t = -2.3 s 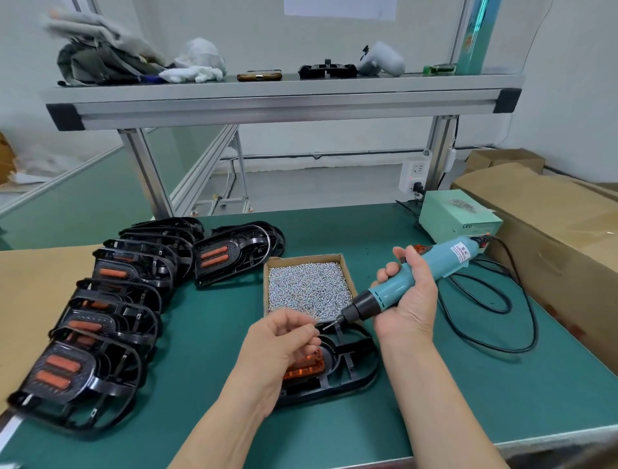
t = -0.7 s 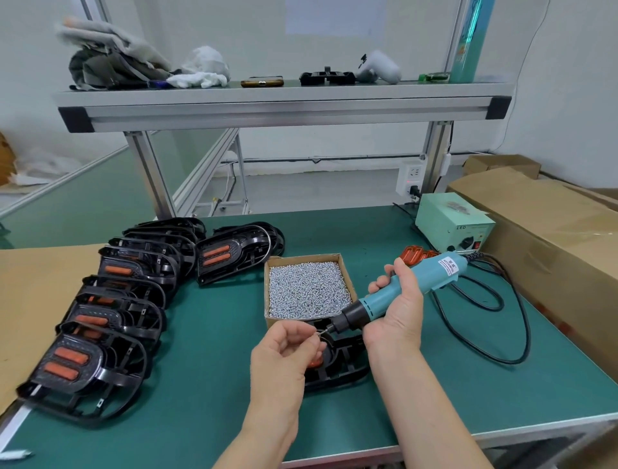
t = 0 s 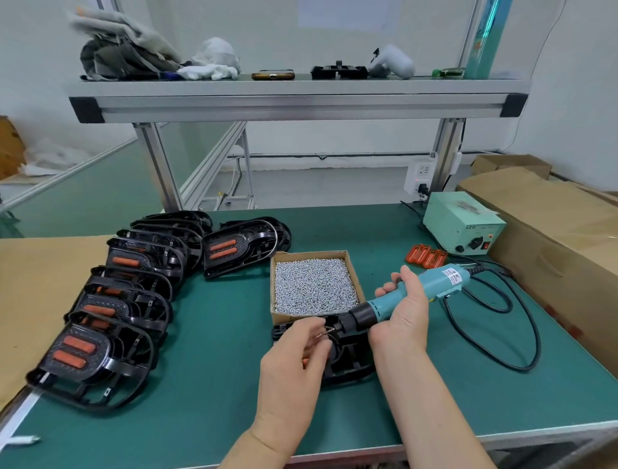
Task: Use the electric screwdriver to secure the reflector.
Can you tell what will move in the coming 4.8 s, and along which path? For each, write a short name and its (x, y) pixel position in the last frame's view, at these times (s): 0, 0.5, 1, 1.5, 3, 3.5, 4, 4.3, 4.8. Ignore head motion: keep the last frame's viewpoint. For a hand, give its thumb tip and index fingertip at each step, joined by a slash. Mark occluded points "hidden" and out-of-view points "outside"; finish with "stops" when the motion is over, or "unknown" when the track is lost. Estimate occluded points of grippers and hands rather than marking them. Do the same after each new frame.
teal electric screwdriver: (404, 298) (404, 297) (426, 282) (406, 269) (365, 262) (366, 267) (422, 264) (416, 286) (409, 290)
black pedal with orange reflector: (326, 352) (326, 352) (327, 351) (326, 353) (325, 352) (326, 353) (326, 352) (340, 355) (338, 356)
left hand: (325, 340)/(329, 326) (319, 338)/(331, 335) (338, 353)/(325, 334) (339, 370)/(316, 361) (338, 366)/(312, 363) (339, 367)/(314, 362) (342, 378)/(319, 357) (347, 382)/(327, 358) (312, 290)/(311, 281)
right hand: (396, 266)/(397, 276) (394, 264)/(394, 274) (408, 255)/(412, 265) (380, 249)/(385, 263) (333, 252)/(342, 268) (334, 256)/(340, 266) (418, 232)/(409, 245) (424, 258)/(408, 265) (415, 259)/(403, 270)

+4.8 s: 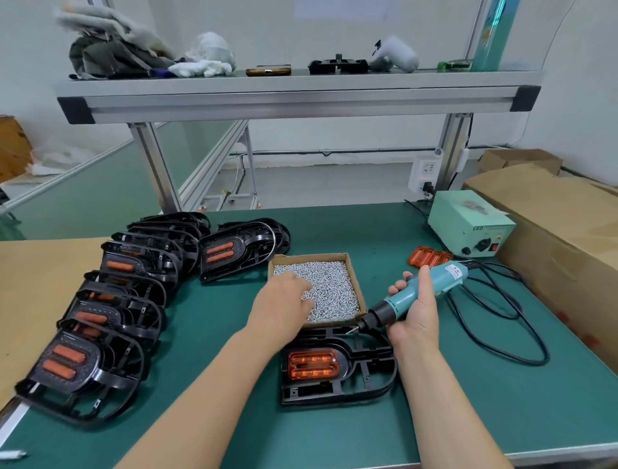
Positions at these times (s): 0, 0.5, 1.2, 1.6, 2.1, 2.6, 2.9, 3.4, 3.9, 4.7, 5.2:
teal electric screwdriver: (413, 295) (413, 296) (416, 294) (416, 296) (419, 294) (402, 290) (392, 292) (384, 291) (379, 291) (370, 296) (383, 297)
small silver screw: hidden hidden (317, 300) (285, 330) (287, 337) (293, 339) (295, 338) (295, 339) (295, 340) (285, 338) (294, 340)
left hand: (311, 295)/(310, 285) (308, 303)/(314, 310) (310, 302)/(320, 300) (278, 337)/(287, 329) (281, 341)/(290, 341) (286, 341)/(292, 344) (287, 343)/(295, 343) (283, 344)/(295, 341) (284, 344)/(293, 342) (281, 344)/(285, 326) (290, 343)/(286, 317)
right hand: (419, 263)/(407, 274) (417, 263)/(405, 273) (418, 261)/(404, 272) (420, 262)/(405, 274) (425, 257)/(412, 269) (400, 253)/(393, 266) (394, 258)/(383, 270) (382, 260)/(374, 272) (377, 260)/(369, 273) (368, 266)/(362, 279) (381, 268)/(373, 281)

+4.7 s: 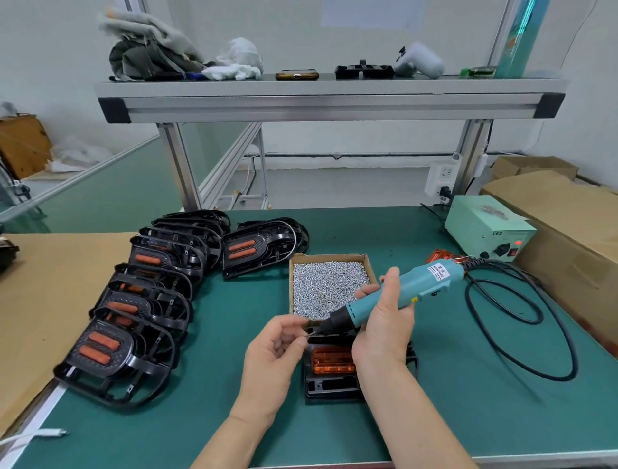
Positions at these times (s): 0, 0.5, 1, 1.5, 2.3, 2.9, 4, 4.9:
teal electric screwdriver: (391, 296) (404, 298) (403, 293) (408, 286) (381, 279) (359, 273) (343, 270) (340, 273)
small silver screw: (308, 335) (316, 337) (317, 340) (328, 350) hidden hidden hidden hidden
left hand: (303, 340)/(309, 323) (313, 339)/(309, 314) (309, 341)/(311, 316) (314, 356)/(315, 329) (337, 381)/(316, 322) (338, 381)/(317, 323) (337, 380)/(321, 331) (338, 383)/(326, 342)
right hand: (390, 267)/(383, 279) (403, 270)/(394, 282) (397, 266)/(392, 277) (397, 260)/(398, 274) (360, 258)/(365, 269) (331, 261)/(337, 270) (315, 263)/(323, 269) (313, 267)/(320, 282)

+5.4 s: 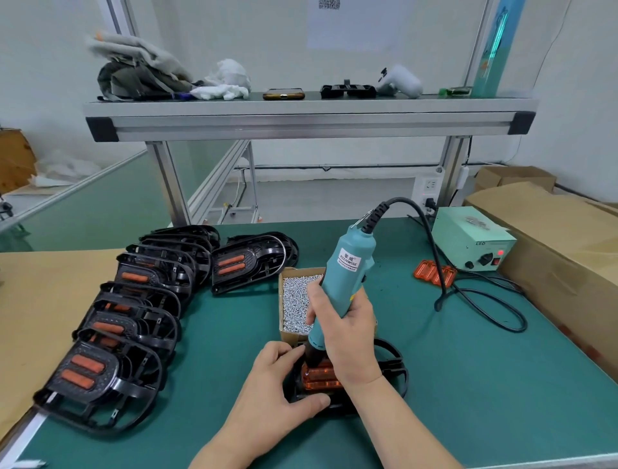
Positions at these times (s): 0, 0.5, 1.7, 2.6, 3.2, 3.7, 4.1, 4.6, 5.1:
teal electric screwdriver: (337, 290) (351, 281) (411, 297) (398, 290) stops
left hand: (329, 398)/(314, 345) (331, 397)/(313, 344) (328, 397)/(307, 339) (329, 398)/(309, 339) (329, 397)/(309, 338) (329, 397)/(309, 338) (328, 398)/(308, 339) (327, 397)/(308, 338) (329, 427)/(319, 365)
right hand: (309, 282)/(314, 292) (322, 273)/(325, 288) (411, 284)/(407, 288) (399, 278)/(393, 283) (400, 280)/(392, 287) (395, 291)/(385, 295) (386, 305)/(385, 302) (382, 311)/(383, 302) (385, 313)/(384, 303)

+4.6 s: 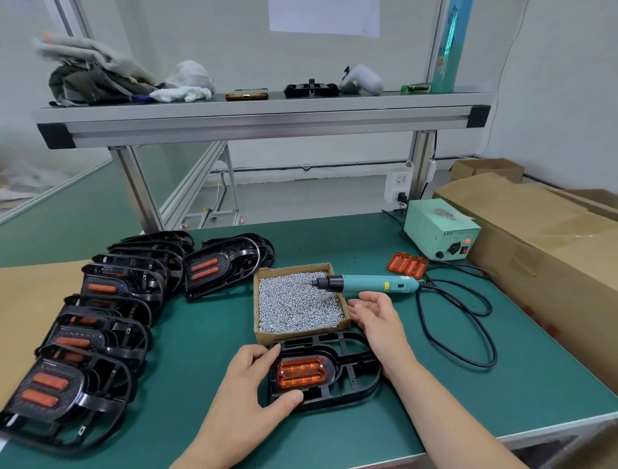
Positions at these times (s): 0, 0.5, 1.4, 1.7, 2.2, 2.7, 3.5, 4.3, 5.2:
black pedal with orange reflector: (324, 371) (325, 373) (318, 366) (316, 361) (306, 338) (297, 339) (296, 336) (293, 278) (227, 281)
left hand: (300, 394)/(282, 337) (304, 423)/(293, 362) (302, 402)/(297, 380) (299, 387)/(294, 370) (284, 337)/(279, 347) (264, 322)/(261, 343) (249, 358)/(256, 360) (268, 376)/(265, 368) (267, 372)/(264, 365)
right hand: (356, 305)/(357, 296) (358, 307)/(358, 297) (355, 303)/(359, 296) (355, 301)/(358, 295) (360, 297)/(349, 303) (344, 322)/(341, 307) (339, 311)/(340, 311) (343, 264)/(337, 268) (264, 250)/(267, 266)

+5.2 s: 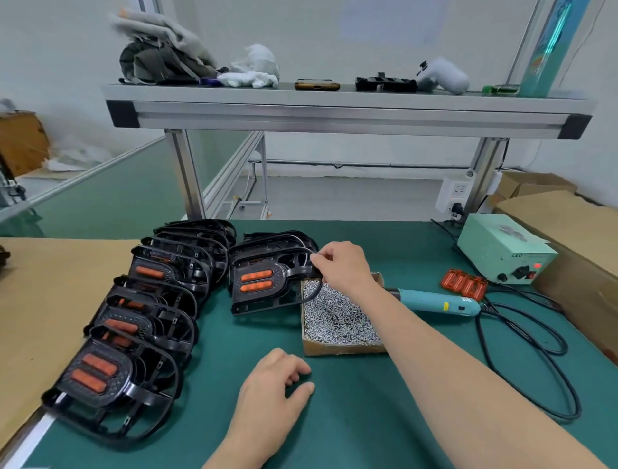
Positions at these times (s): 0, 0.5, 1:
black pedal with orange reflector: (273, 280) (266, 280) (255, 282)
right hand: (314, 252)/(315, 269) (304, 254)/(310, 271) (294, 260)/(294, 263)

